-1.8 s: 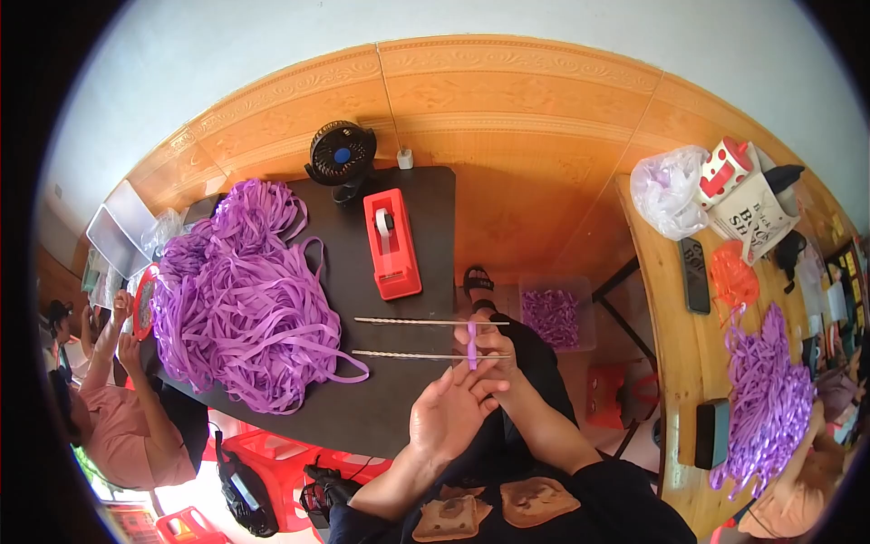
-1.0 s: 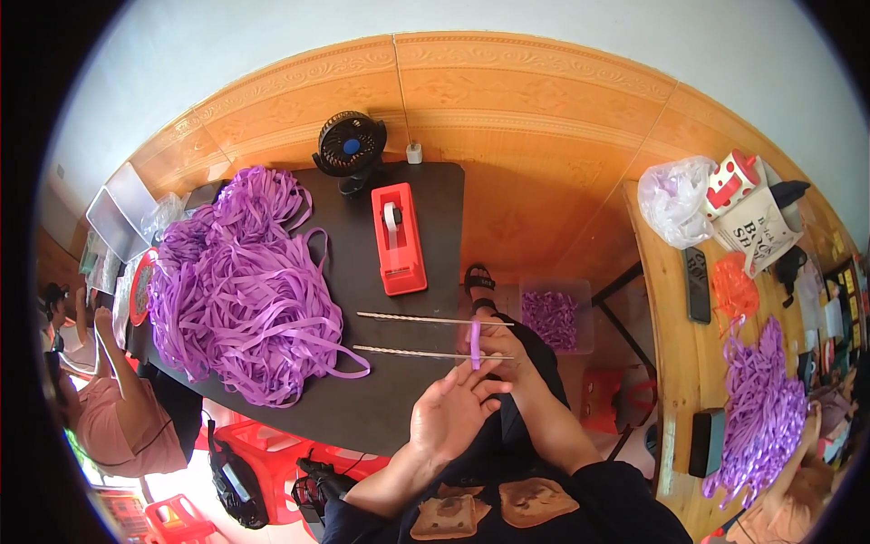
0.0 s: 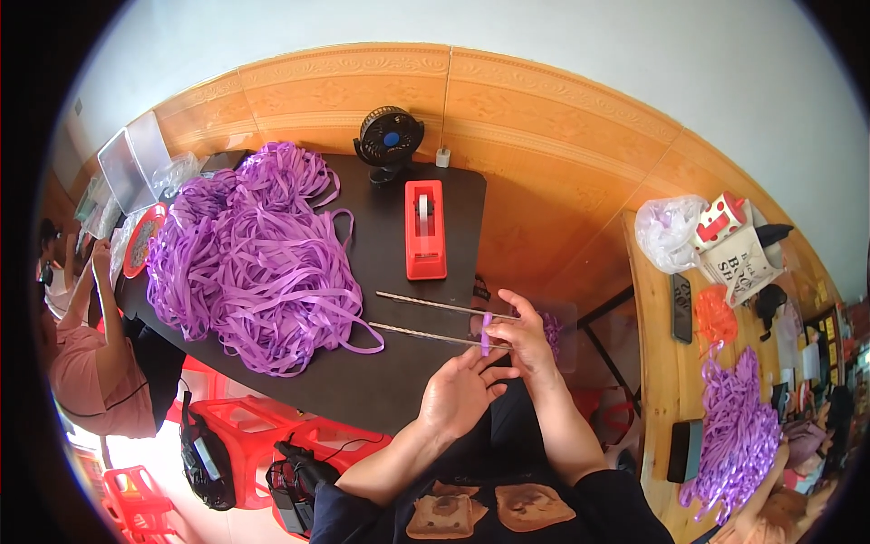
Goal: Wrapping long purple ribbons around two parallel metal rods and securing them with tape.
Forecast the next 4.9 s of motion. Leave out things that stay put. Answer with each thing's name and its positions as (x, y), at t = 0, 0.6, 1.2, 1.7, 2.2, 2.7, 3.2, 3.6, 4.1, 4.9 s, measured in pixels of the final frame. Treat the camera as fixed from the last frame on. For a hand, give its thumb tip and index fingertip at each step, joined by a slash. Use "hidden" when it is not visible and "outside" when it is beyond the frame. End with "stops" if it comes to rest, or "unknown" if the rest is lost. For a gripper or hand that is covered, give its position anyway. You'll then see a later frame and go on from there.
purple ribbon: hidden hidden hidden hidden hidden hidden (362, 318) (402, 364) (488, 360) (549, 424)
left hand: (469, 353)/(491, 349) (469, 351)/(493, 346) (463, 352)/(497, 348) (461, 354)/(495, 350) (461, 352)/(496, 349) (539, 431)/(558, 419) (385, 354)/(374, 344) (475, 415)/(476, 409) (321, 350)/(309, 307) (525, 440)/(541, 400)
right hand: (491, 328)/(500, 295) (489, 327)/(500, 294) (505, 305)/(472, 302) (501, 313)/(475, 294) (489, 338)/(472, 304) (503, 318)/(484, 303) (591, 316)/(594, 309) (478, 418)/(456, 398) (629, 403)/(623, 410) (564, 424)/(564, 424)

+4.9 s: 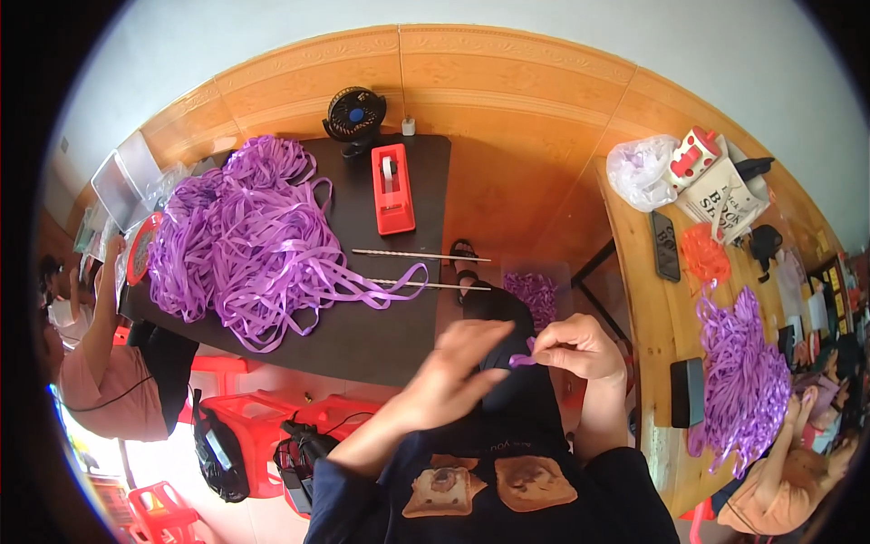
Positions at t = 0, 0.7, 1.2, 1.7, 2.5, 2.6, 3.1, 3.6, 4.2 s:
purple ribbon: (523, 358) (501, 366) (496, 359) (502, 323) (462, 279) (465, 281) (463, 322) (458, 329) (454, 326)
left hand: (499, 375)/(508, 329) (504, 379)/(506, 369) (496, 375)/(499, 352) (500, 337)/(504, 337) (463, 290)/(463, 287) (469, 301)/(471, 300) (464, 373)/(466, 371) (446, 403)/(447, 400) (432, 385)/(429, 377)
right hand: (539, 357)/(539, 357) (526, 368)/(513, 338) (513, 355)/(508, 341) (513, 311)/(508, 296) (462, 275)/(455, 261) (461, 291)/(456, 278) (460, 376)/(452, 382) (459, 384)/(453, 391) (449, 397)/(451, 405)

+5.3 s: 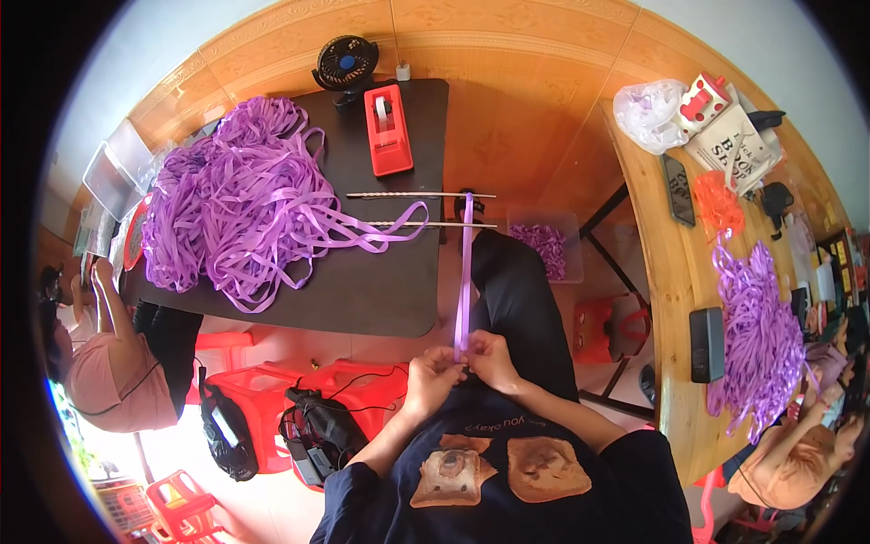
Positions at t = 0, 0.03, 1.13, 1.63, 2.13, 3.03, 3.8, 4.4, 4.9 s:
purple ribbon: (465, 279) (464, 279) (464, 278) (465, 283) (468, 286) (509, 278) (539, 365) (533, 362) (525, 366)
left hand: (460, 367)/(460, 360) (459, 363)/(459, 358) (454, 363)/(460, 359) (463, 374)/(465, 368) (468, 335)/(468, 332) (497, 229)/(496, 232) (523, 342)/(524, 345) (516, 351)/(523, 349) (514, 356)/(525, 364)
right hand: (460, 352)/(462, 350) (459, 354)/(460, 351) (457, 364)/(457, 344) (461, 372)/(460, 361) (463, 377)/(462, 372) (521, 372)/(527, 363) (543, 340)/(522, 332) (539, 344)/(541, 343) (531, 358)/(528, 348)

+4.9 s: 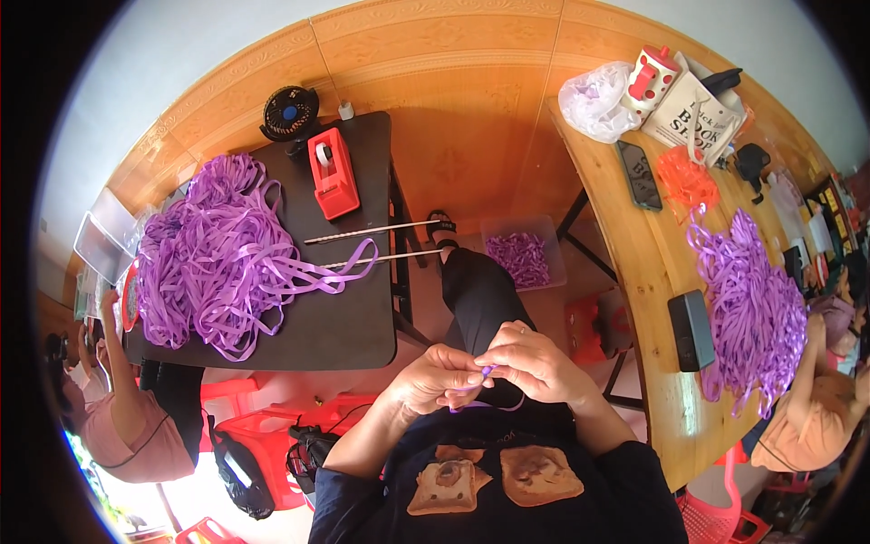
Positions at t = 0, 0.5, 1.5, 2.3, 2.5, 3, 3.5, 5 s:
purple ribbon: (488, 384) (484, 383) (475, 387) (476, 380) (479, 381) (482, 353) (450, 251) (425, 303)
left hand: (476, 375)/(489, 381) (480, 382)/(483, 384) (476, 382)/(472, 384) (470, 372)/(482, 366) (475, 375)/(484, 377) (465, 362)/(474, 365) (458, 278)/(459, 270) (424, 383)/(430, 377)
right hand: (491, 375)/(485, 366) (496, 378)/(491, 371) (497, 380)/(484, 370) (499, 362)/(496, 359) (496, 369)/(494, 359) (501, 322)/(493, 316) (454, 217)/(441, 207) (437, 375)/(433, 384)

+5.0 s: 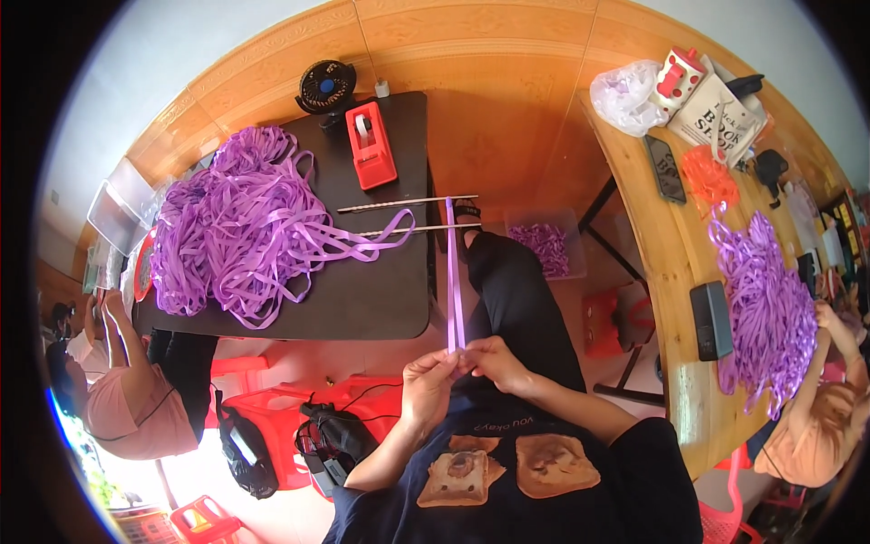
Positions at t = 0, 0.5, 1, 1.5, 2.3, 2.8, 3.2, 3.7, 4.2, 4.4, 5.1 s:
purple ribbon: (454, 279) (458, 287) (462, 290) (467, 288) (464, 270) (466, 272) (466, 274) (452, 212) (456, 191) (452, 201) (463, 232)
left hand: (450, 359)/(456, 353) (460, 340)/(461, 335) (465, 324)/(458, 325) (468, 303)/(474, 298) (471, 309)/(482, 306) (475, 309)/(484, 313) (477, 312)/(490, 319) (471, 313)/(496, 320) (474, 274)/(488, 273) (470, 256)/(479, 250) (463, 254)/(473, 250)
right hand: (461, 353)/(456, 363) (459, 378)/(458, 383) (468, 381)/(466, 382) (474, 384)/(470, 383) (468, 257)/(463, 249) (467, 279)/(463, 265) (463, 275)/(462, 265) (464, 174)/(457, 173) (447, 158)/(446, 161) (445, 175)/(445, 178) (466, 281)/(462, 281)

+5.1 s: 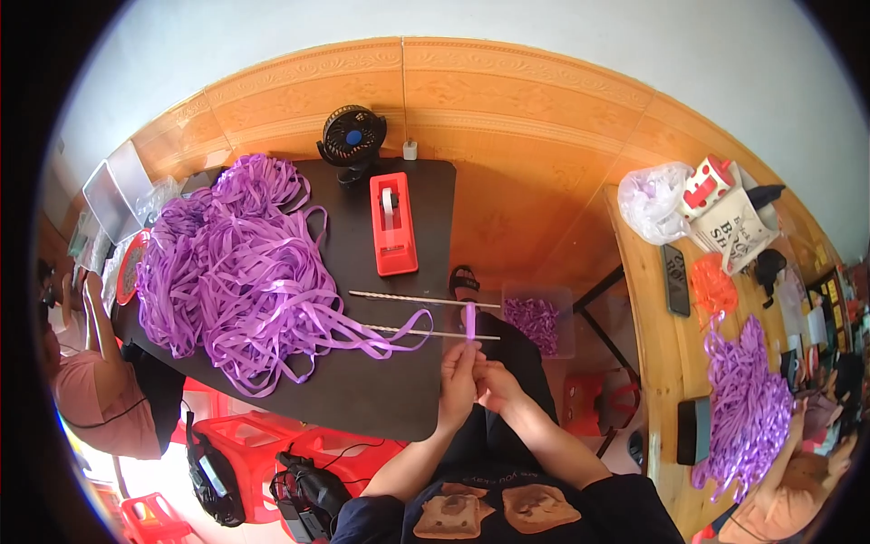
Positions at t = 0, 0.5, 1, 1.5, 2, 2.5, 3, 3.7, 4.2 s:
purple ribbon: (470, 324) (466, 346) (467, 341) (467, 346) (468, 345) (471, 332) (470, 309) (464, 321) (464, 318)
left hand: (469, 349)/(479, 346) (470, 387)/(479, 381) (470, 389)/(479, 384) (465, 399)/(469, 397) (467, 412)/(466, 412) (480, 400)/(486, 390) (471, 331)/(464, 312) (464, 331)/(467, 318) (466, 333)/(472, 323)
right hand: (466, 370)/(462, 369) (488, 412)/(484, 406) (468, 411)/(465, 414) (484, 410)/(486, 404) (473, 400)/(469, 394) (486, 346)/(488, 340) (459, 288)/(467, 291) (472, 345)/(469, 327) (468, 344)/(460, 342)

